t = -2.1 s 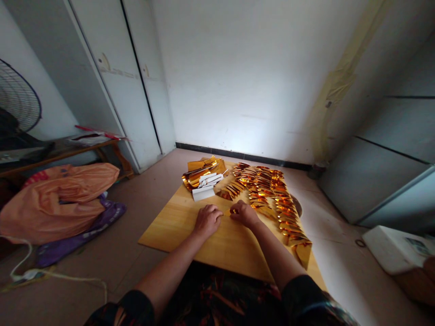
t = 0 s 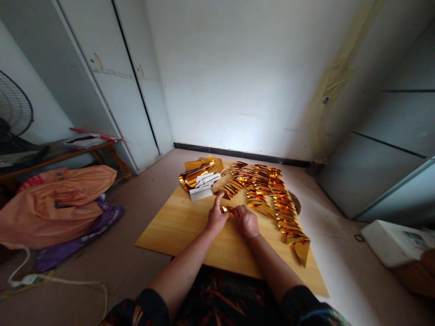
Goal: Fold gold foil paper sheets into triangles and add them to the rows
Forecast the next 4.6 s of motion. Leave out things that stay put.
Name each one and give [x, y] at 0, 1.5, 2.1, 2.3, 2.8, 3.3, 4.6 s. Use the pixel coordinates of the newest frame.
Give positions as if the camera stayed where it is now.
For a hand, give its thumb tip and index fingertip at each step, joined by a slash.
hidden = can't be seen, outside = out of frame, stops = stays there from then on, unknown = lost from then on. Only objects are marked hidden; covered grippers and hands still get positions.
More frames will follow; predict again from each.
folded gold foil triangle: [227, 209] [228, 205] [228, 205] [229, 205] [242, 189] [248, 182] [246, 180]
left hand: [228, 212]/[224, 193] [225, 208]/[218, 194] [226, 209]/[219, 194] [227, 209]/[220, 194] [233, 204]/[224, 192] [231, 209]/[226, 195] [231, 212]/[227, 197]
right hand: [236, 209]/[235, 213] [242, 210]/[241, 213] [240, 209]/[239, 211] [241, 209]/[240, 212] [252, 191]/[252, 195] [253, 184]/[253, 187] [252, 183]/[251, 184]

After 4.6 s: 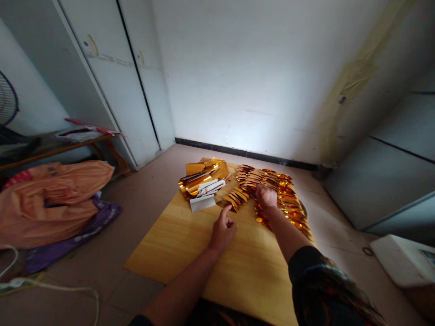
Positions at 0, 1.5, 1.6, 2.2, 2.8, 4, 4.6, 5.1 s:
white-backed gold foil sheet: hidden hidden hidden [198, 190] [192, 178] [234, 243] stops
left hand: [236, 226]/[232, 207] [201, 191]/[202, 193] [201, 190]/[202, 193] [200, 189]/[196, 195] [186, 183]/[193, 187] [231, 245]/[222, 219] [231, 244]/[232, 228] [231, 242]/[232, 228]
right hand: [259, 190]/[258, 192] [247, 240]/[247, 246] [246, 240]/[247, 245] [246, 239]/[246, 245] [246, 240]/[245, 246] [246, 220]/[245, 215] [242, 229]/[237, 226] [240, 275]/[234, 251]

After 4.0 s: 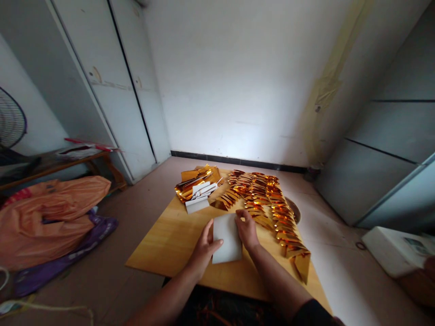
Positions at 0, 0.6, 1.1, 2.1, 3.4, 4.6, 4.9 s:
white-backed gold foil sheet: [226, 238] [227, 239] [228, 240] [229, 229] stops
left hand: [222, 239]/[215, 219] [224, 241]/[225, 226] [225, 240]/[225, 227] [222, 229]/[226, 228] [218, 225]/[223, 209] [224, 228]/[225, 229] [224, 235]/[226, 227]
right hand: [237, 217]/[236, 214] [235, 227]/[230, 225] [233, 268]/[227, 247] [235, 234]/[232, 231] [237, 220]/[236, 216] [235, 226]/[234, 227] [240, 233]/[238, 234]

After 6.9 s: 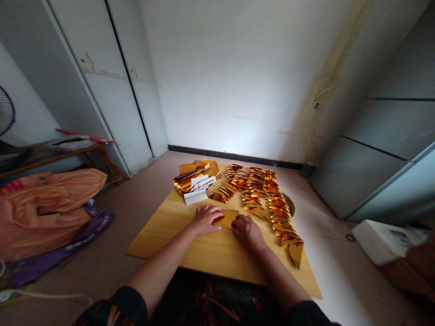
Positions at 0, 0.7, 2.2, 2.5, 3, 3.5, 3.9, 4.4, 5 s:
left hand: [221, 229]/[225, 216] [221, 209]/[220, 212] [221, 208]/[218, 211] [221, 208]/[219, 211] [226, 212]/[225, 215] [224, 220]/[225, 222] [224, 220]/[226, 222] [222, 215]/[223, 218] [229, 213]/[227, 216]
right hand: [235, 229]/[232, 229] [237, 214]/[235, 214] [239, 213]/[237, 214] [239, 212]/[237, 214] [239, 215]/[238, 217] [243, 213]/[239, 214] [244, 216]/[239, 216] [236, 215]/[233, 215] [236, 208]/[236, 208]

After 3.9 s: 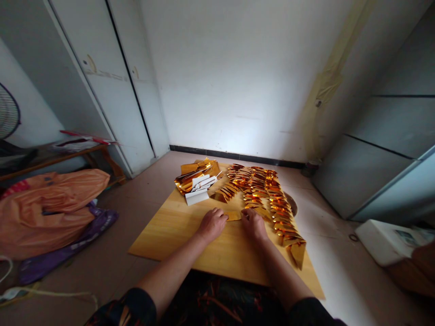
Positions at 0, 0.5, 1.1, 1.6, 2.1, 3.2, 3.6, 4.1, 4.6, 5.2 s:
left hand: [225, 220]/[227, 221] [223, 215]/[225, 217] [230, 213]/[228, 216] [234, 211]/[230, 211] [221, 219]/[225, 213] [221, 216]/[219, 220] [222, 215]/[220, 218] [222, 214]/[220, 218] [223, 216]/[220, 211] [224, 217]/[226, 219]
right hand: [245, 216]/[241, 215] [237, 215]/[234, 215] [237, 207]/[237, 207] [233, 210]/[236, 209] [232, 221]/[231, 224] [235, 217]/[236, 219] [236, 217]/[236, 218] [235, 217]/[237, 217] [237, 217]/[236, 216] [236, 220]/[234, 223]

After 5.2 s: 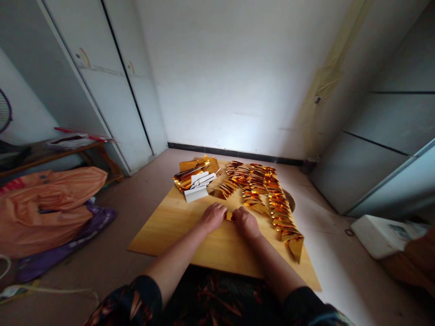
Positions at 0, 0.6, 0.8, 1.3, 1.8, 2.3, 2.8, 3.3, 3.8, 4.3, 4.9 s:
left hand: [223, 213]/[225, 216] [222, 217]/[225, 214] [223, 215]/[226, 213] [220, 215]/[225, 208] [220, 215]/[225, 206] [221, 216]/[224, 209] [221, 216]/[227, 212] [226, 216]/[227, 213] [222, 216]/[227, 213] [224, 214]/[225, 213] [226, 212]/[225, 219]
right hand: [235, 216]/[233, 219] [235, 218]/[232, 221] [235, 218]/[232, 220] [234, 221]/[227, 217] [232, 224]/[225, 221] [233, 224]/[226, 220] [232, 224]/[226, 222] [232, 224]/[226, 221] [238, 215]/[240, 205] [236, 216]/[238, 204] [239, 209]/[242, 212]

